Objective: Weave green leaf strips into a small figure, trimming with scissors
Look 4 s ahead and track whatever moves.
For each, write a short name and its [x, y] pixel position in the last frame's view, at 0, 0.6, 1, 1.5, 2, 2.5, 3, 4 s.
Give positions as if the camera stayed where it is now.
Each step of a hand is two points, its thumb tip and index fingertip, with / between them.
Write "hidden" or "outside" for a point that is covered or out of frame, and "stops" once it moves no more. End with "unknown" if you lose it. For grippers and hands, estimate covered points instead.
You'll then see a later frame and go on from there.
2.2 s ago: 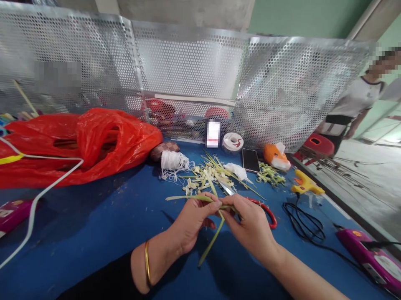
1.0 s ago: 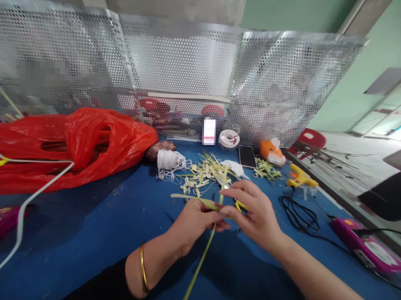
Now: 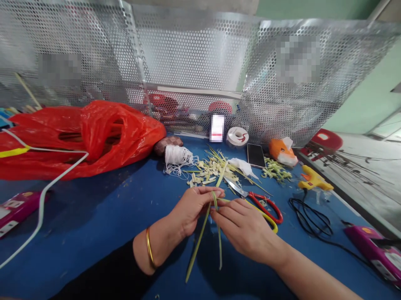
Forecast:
woven green leaf strips: [214, 200] [210, 192] [215, 199] [215, 196] [216, 195] [216, 193] [219, 194] [218, 196]
left hand: [222, 194]/[223, 192] [213, 188]/[214, 184] [221, 195]/[222, 192] [217, 187]/[219, 186] [218, 187]/[220, 187] [220, 188]/[222, 188] [221, 188]/[224, 189] [215, 187]/[217, 186]
right hand: [220, 223]/[210, 217] [213, 225]/[212, 223] [211, 227]/[206, 227] [233, 195]/[232, 198] [237, 191]/[235, 195] [232, 191]/[229, 193] [234, 189]/[235, 194] [227, 202]/[218, 193]

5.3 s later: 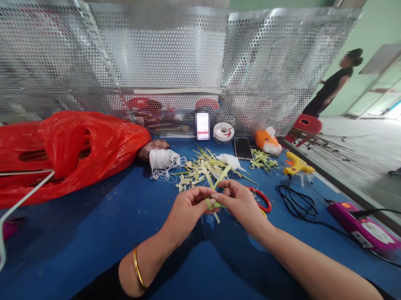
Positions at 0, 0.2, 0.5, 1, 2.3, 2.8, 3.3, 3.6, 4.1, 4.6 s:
woven green leaf strips: [212, 203] [214, 207] [212, 203] [213, 211] [210, 204] stops
left hand: [220, 200]/[217, 195] [220, 204]/[221, 199] [218, 202]/[216, 194] [222, 209]/[221, 199] [215, 202]/[215, 195] [213, 203]/[216, 194] [214, 203]/[217, 197] [213, 202]/[216, 197] stops
right hand: [212, 194]/[217, 190] [214, 196]/[214, 188] [216, 192]/[220, 194] [215, 202]/[213, 205] [223, 185]/[219, 196] [226, 198]/[231, 204] [229, 201]/[232, 208] [221, 199]/[221, 203] [217, 198]/[218, 205] [217, 195]/[219, 202]

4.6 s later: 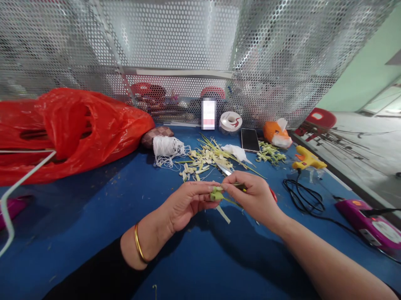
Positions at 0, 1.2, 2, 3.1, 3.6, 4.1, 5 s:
woven green leaf strips: [217, 194] [215, 190] [217, 188] [223, 184] [227, 179] [218, 185] [223, 204]
left hand: [217, 189]/[222, 186] [218, 186]/[219, 179] [218, 187]/[218, 178] [222, 193]/[226, 169] [208, 192]/[218, 170] [221, 187]/[219, 196] [226, 196]/[215, 211]
right hand: [223, 184]/[224, 191] [221, 188]/[219, 185] [225, 187]/[222, 180] [215, 192]/[214, 180] [222, 184]/[221, 176] [215, 194]/[215, 183] [214, 189]/[217, 194]

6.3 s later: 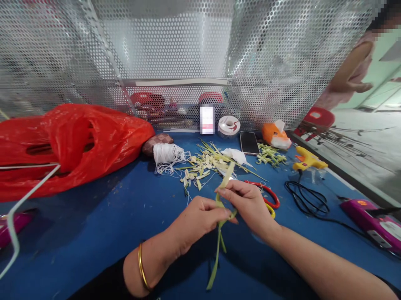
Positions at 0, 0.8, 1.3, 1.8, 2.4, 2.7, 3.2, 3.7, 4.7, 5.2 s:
woven green leaf strips: [222, 213] [223, 216] [218, 212] [220, 205] [211, 190] [211, 192] [210, 189] [213, 188] [212, 190] [227, 217]
left hand: [232, 213]/[239, 226] [232, 210]/[236, 225] [226, 202]/[226, 218] [228, 203]/[228, 213] [222, 196]/[221, 193] [219, 199]/[219, 196] [214, 195]/[215, 191] [215, 196]/[221, 192] [220, 191]/[219, 194] [235, 211]/[233, 229]
right hand: [218, 191]/[221, 198] [218, 193]/[220, 202] [226, 191]/[218, 186] [232, 180]/[227, 174] [217, 200]/[220, 212] [224, 198]/[222, 206] [226, 202]/[231, 218] [223, 212]/[228, 225] [215, 231]/[216, 235] [219, 202]/[222, 206]

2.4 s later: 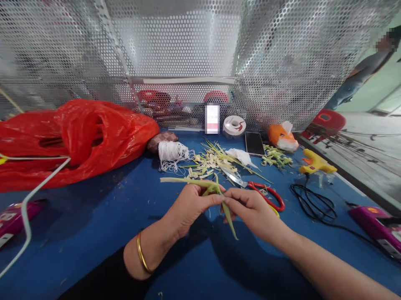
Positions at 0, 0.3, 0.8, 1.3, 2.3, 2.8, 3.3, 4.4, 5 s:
woven green leaf strips: [215, 189] [215, 190] [214, 188] [217, 187] [216, 189] [230, 217] [232, 226] [216, 186] [217, 188]
left hand: [226, 195]/[225, 192] [223, 198]/[223, 195] [218, 194]/[219, 190] [218, 194]/[225, 192] [225, 190]/[222, 194] [239, 210]/[236, 229] [244, 224]/[239, 246] [223, 191]/[226, 183] [225, 189]/[229, 188]
right hand: [221, 199]/[223, 211] [228, 197]/[225, 205] [230, 201]/[235, 218] [227, 211]/[232, 224] [218, 230]/[219, 234] [223, 201]/[226, 206] [221, 198]/[226, 203] [209, 208]/[211, 215] [212, 212]/[225, 229]

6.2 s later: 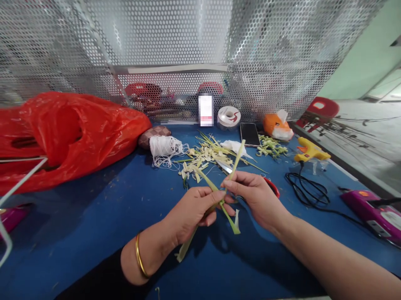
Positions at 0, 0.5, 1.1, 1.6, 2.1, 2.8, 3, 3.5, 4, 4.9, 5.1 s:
woven green leaf strips: [221, 198] [224, 205] [223, 203] [227, 215] [217, 193] [211, 187] [209, 185] [206, 184] [209, 189] [214, 189] [213, 190]
left hand: [228, 191]/[234, 204] [231, 200]/[235, 213] [231, 200]/[234, 215] [237, 218]/[241, 230] [223, 184]/[230, 198] [222, 187]/[216, 194] [218, 185]/[213, 191] [217, 183]/[212, 189] [218, 184]/[217, 191] [222, 192]/[221, 187] [222, 191]/[221, 185]
right hand: [224, 182]/[228, 191] [228, 177]/[232, 185] [217, 191]/[218, 193] [218, 191]/[226, 193] [227, 171]/[224, 180] [221, 195]/[228, 208] [220, 195]/[228, 207] [222, 195]/[227, 208] [217, 211]/[220, 213] [220, 207]/[212, 212] [219, 209]/[214, 216]

